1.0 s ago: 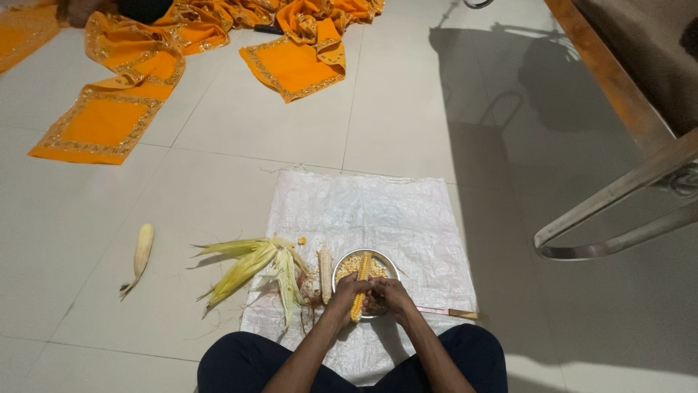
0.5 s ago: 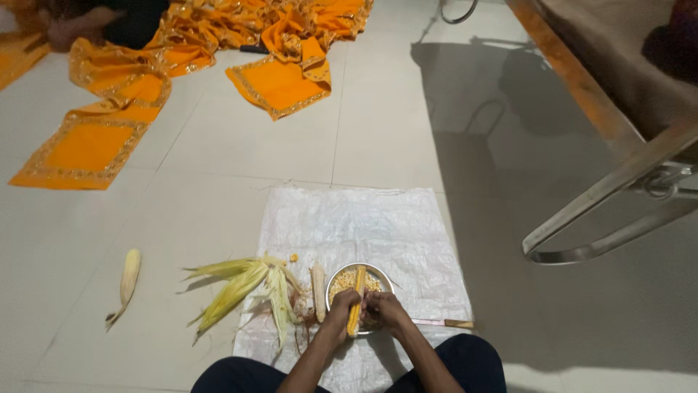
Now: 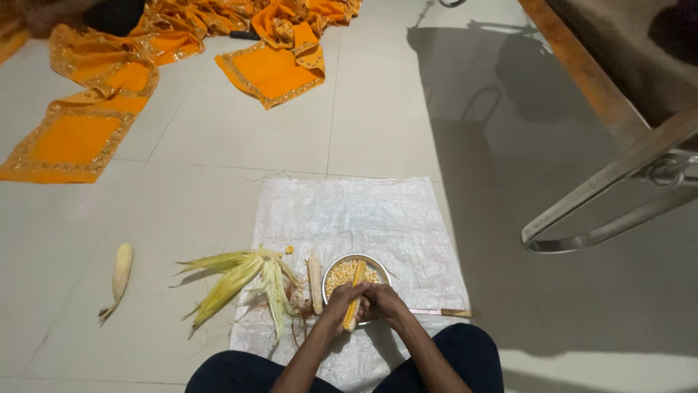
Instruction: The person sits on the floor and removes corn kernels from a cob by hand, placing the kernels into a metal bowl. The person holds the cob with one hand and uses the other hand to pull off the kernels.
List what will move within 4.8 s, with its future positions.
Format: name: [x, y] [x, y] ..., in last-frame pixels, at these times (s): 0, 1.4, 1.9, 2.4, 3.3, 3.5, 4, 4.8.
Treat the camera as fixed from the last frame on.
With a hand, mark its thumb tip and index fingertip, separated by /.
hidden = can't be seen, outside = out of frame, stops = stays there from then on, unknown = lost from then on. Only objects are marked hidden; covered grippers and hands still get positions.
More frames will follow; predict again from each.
partly shelled yellow corn cob: [354, 295] [348, 286] [336, 278] [337, 281] [346, 280] stops
left hand: [365, 285]/[365, 290] [353, 284]/[358, 274] [341, 276]/[346, 265] [341, 277]/[346, 267] [343, 277]/[357, 275] [345, 277]/[353, 268] [351, 282]/[358, 276] [363, 285]/[362, 278]
right hand: [366, 285]/[362, 295] [361, 290]/[358, 294] [366, 285]/[360, 281] [357, 332]/[358, 328] [371, 290]/[367, 280] [368, 284]/[365, 277] [366, 278]/[360, 282] [363, 281]/[356, 281]

